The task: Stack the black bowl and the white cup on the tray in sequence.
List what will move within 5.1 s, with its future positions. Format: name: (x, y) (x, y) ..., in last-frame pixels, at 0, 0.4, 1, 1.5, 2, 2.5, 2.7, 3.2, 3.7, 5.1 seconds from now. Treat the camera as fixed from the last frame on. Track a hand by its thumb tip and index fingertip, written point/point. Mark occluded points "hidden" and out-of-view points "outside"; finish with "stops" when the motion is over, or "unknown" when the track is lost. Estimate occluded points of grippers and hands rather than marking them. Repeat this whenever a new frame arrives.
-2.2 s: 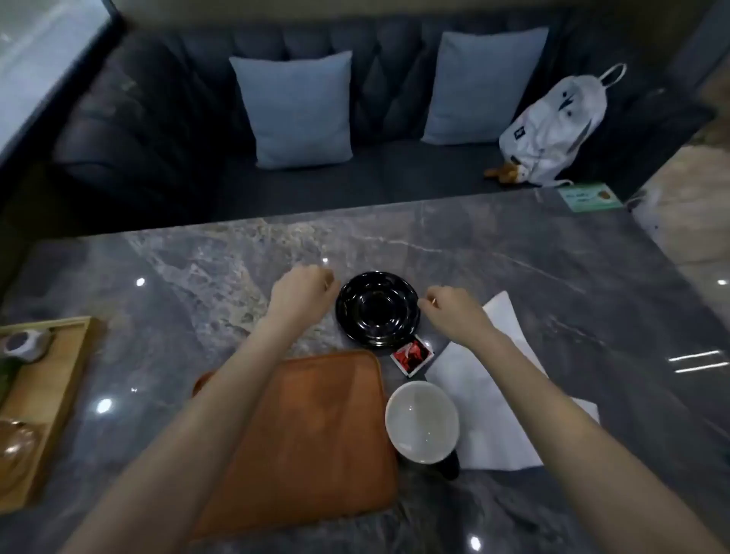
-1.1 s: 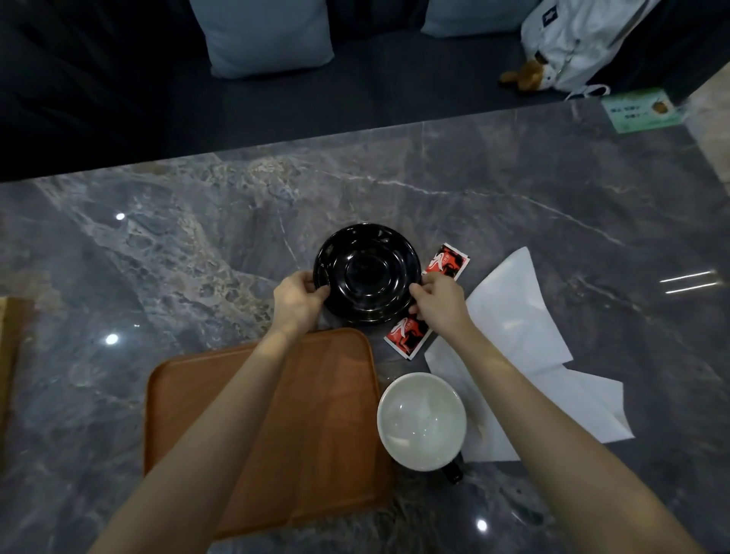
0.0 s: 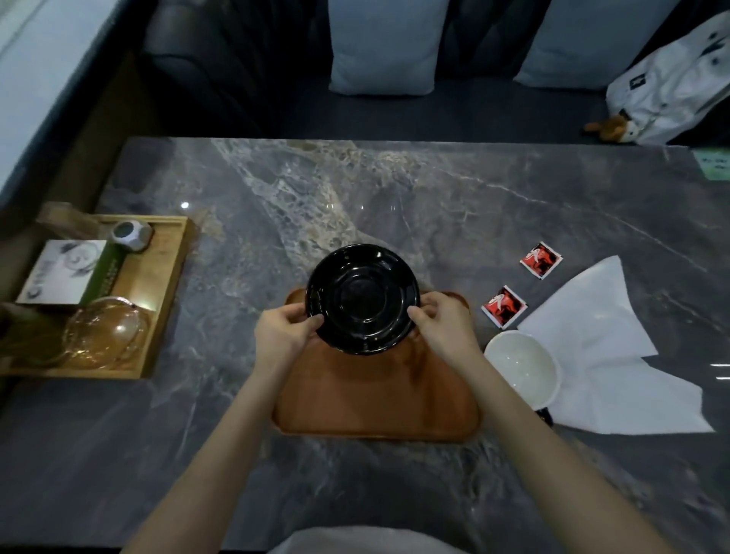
black shallow bowl: (363, 298) (342, 342) (341, 350) stops
white cup with black handle: (522, 370) (522, 370) (522, 370) (522, 370) (522, 370) (522, 371) (523, 370) (531, 363) (468, 320) (338, 341)
left hand: (322, 317)/(319, 310) (301, 364)/(300, 357) (300, 369)/(295, 360) (301, 365)/(294, 367) (418, 337)/(409, 335) (501, 377)/(502, 350) (501, 375)/(510, 349) (509, 368)/(510, 342) (443, 333)/(434, 297) (314, 354)/(303, 325)
right hand: (411, 306)/(409, 306) (388, 348)/(390, 344) (385, 358)/(387, 352) (384, 356)/(388, 350) (497, 351)/(486, 351) (564, 407)/(555, 412) (547, 414)/(544, 418) (559, 407)/(550, 415) (509, 361)/(495, 368) (375, 370)/(366, 374)

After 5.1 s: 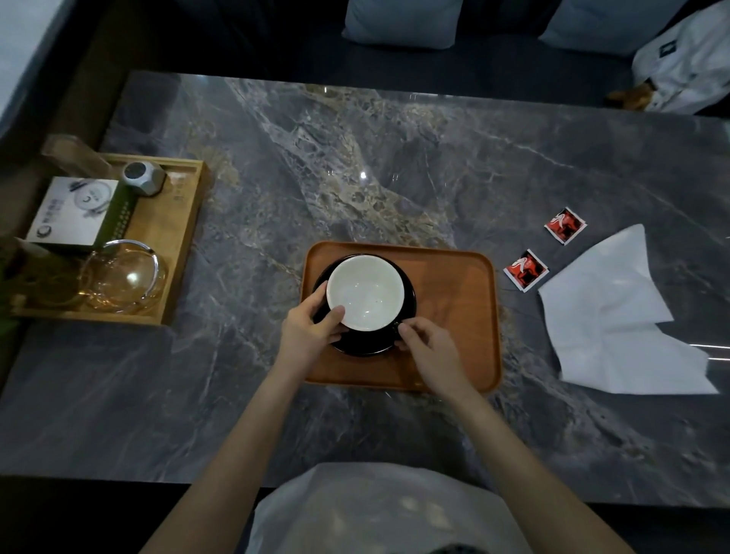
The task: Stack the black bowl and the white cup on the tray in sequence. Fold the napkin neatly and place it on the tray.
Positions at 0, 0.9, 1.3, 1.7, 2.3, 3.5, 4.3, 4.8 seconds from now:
white cloth napkin: (615, 321) (615, 321) (615, 321) (615, 321) (615, 318) (616, 340) (697, 354) (663, 383)
left hand: (342, 306)/(329, 278) (368, 288)/(359, 274) (510, 282)/(504, 279) (599, 342)/(585, 305) (601, 353)/(571, 329) (634, 320)/(642, 317) (591, 358)/(597, 343) (707, 318)/(719, 307)
right hand: (402, 324)/(392, 328) (425, 325)/(419, 329) (559, 306)/(549, 306) (688, 325)/(691, 310) (660, 313)/(661, 318) (695, 372)/(689, 354) outside (681, 341)/(702, 341)

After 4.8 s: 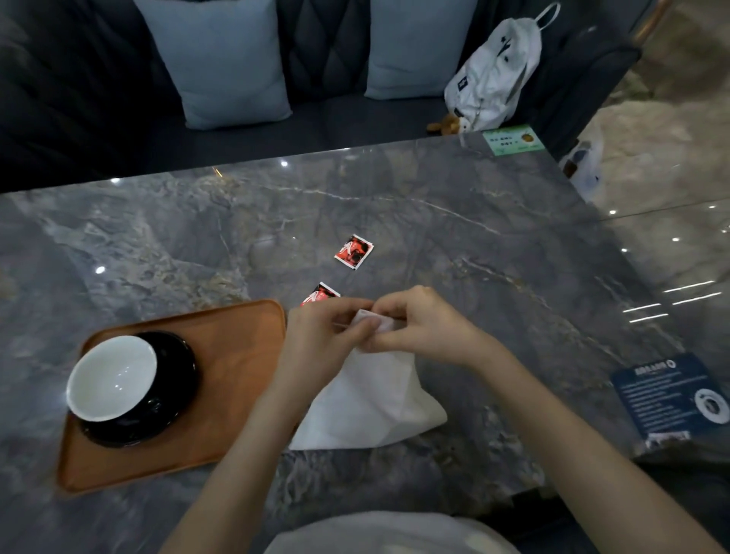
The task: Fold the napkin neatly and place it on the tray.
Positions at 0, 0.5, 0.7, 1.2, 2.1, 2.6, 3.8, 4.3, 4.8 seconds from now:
white cloth napkin: (367, 388) (369, 373) (369, 341) (368, 155) (364, 195) (360, 274) (360, 322) stops
left hand: (376, 316)/(381, 304) (371, 308)/(371, 312) (319, 258)/(323, 266) outside/(249, 2) outside (286, 165)/(286, 163) (312, 399)/(311, 392) (299, 287)/(294, 282) (299, 270)/(297, 272)
right hand: (359, 345)/(371, 340) (427, 340)/(418, 326) (436, 288)/(430, 282) (475, 34)/(466, 22) (505, 8)/outside (428, 184)/(425, 177) (437, 367)/(414, 359) (413, 283)/(413, 275) (407, 261)/(409, 261)

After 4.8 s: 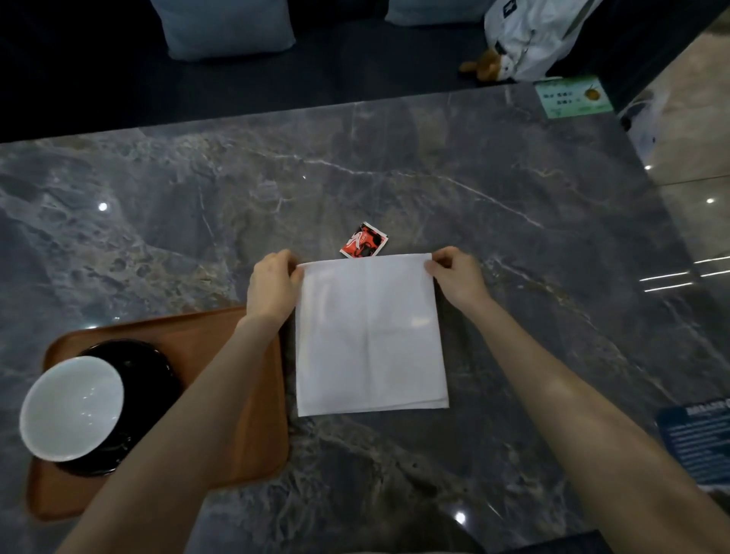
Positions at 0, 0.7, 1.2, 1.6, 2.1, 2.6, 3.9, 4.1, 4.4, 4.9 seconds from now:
white cloth napkin: (370, 334) (371, 330) (369, 333) (373, 333) (394, 322) (379, 351) (379, 368) (379, 370) (379, 370) (379, 364)
left hand: (297, 268)/(295, 269) (339, 275)/(331, 239) (410, 254)/(417, 252) (385, 245)/(390, 239) (305, 289)/(308, 286) (304, 316)/(304, 308) (359, 396)/(365, 372) (395, 409)/(391, 362) (410, 367)/(398, 365) (424, 337)/(431, 317)
right hand: (428, 261)/(430, 259) (417, 292)/(425, 294) (422, 311)/(422, 298) (433, 360)/(434, 357) (483, 309)/(493, 305) (440, 303)/(436, 294) (442, 384)/(433, 359) (431, 393)/(443, 352) (472, 386)/(472, 372) (441, 388)/(461, 389)

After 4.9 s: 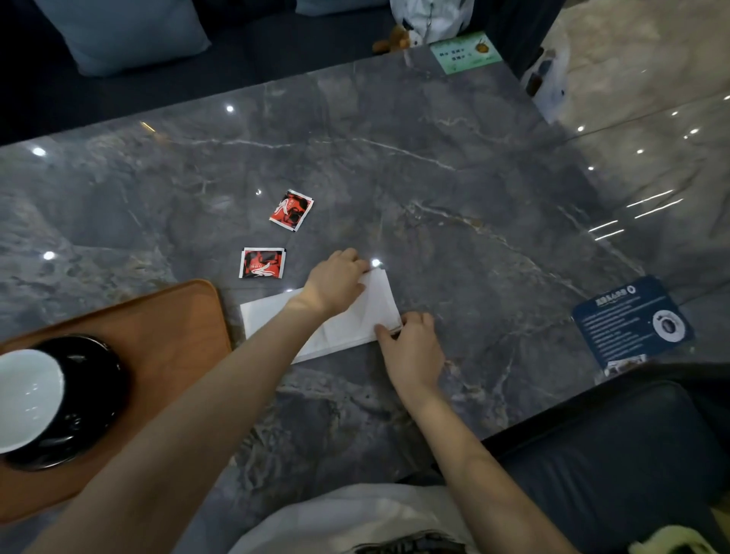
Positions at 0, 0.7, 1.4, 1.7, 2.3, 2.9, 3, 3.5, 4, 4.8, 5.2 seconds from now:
white cloth napkin: (323, 316) (324, 333) (308, 368) (314, 364) (314, 366) (318, 366) (318, 369) (302, 361) (180, 335) (176, 329) (174, 330)
left hand: (359, 282)/(365, 265) (341, 288)/(337, 270) (272, 367)/(285, 351) (260, 414)/(284, 384) (314, 388)/(309, 355) (289, 355)/(278, 323) (291, 356)/(280, 328) (270, 365)/(256, 326) (137, 350)/(124, 326) (169, 362)/(179, 365) (169, 364)/(176, 371)
right hand: (379, 323)/(400, 322) (377, 305)/(383, 297) (339, 373)/(330, 364) (337, 404)/(332, 387) (332, 380)/(338, 341) (337, 358)/(346, 328) (340, 358)/(347, 333) (314, 341)/(315, 320) (204, 308)/(194, 291) (155, 295)/(152, 293) (158, 294)/(157, 288)

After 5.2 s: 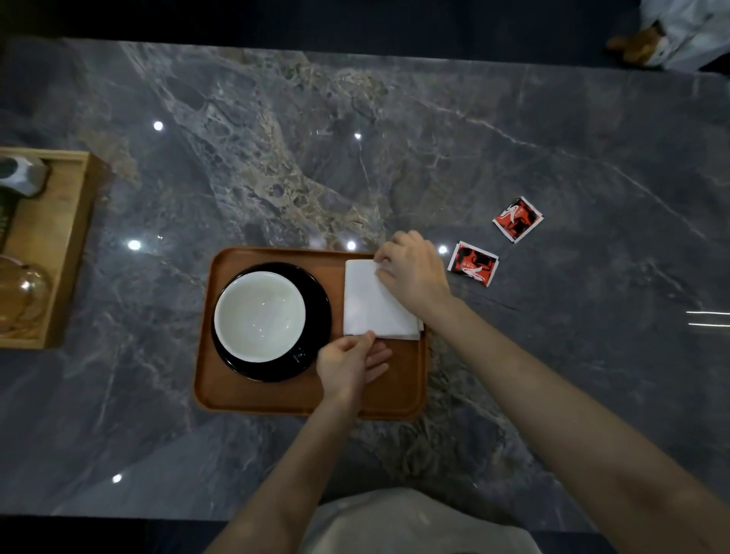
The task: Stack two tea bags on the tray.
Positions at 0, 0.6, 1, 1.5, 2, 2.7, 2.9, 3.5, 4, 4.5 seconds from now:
red and black tea bag: (473, 263) (473, 263) (478, 264) (470, 266) (477, 266) (475, 341) (467, 359) (383, 380) stops
red and black tea bag: (518, 219) (518, 219) (519, 219) (512, 221) (553, 223) (489, 331) (473, 346) (383, 376) stops
left hand: (371, 330)/(377, 340) (466, 281)/(470, 280) (485, 258)/(479, 238) (475, 265)/(465, 241) (481, 270)/(473, 258) (459, 335)/(481, 328) (457, 355)/(468, 345) (370, 378)/(358, 367) (372, 371)/(361, 361) (374, 366)/(363, 362)
right hand: (381, 260)/(378, 252) (511, 237)/(505, 231) (540, 218)/(544, 209) (512, 224)/(533, 202) (546, 226)/(568, 215) (500, 333)/(512, 322) (478, 354)/(489, 344) (402, 379)/(403, 375) (409, 371)/(412, 367) (404, 376)/(404, 362)

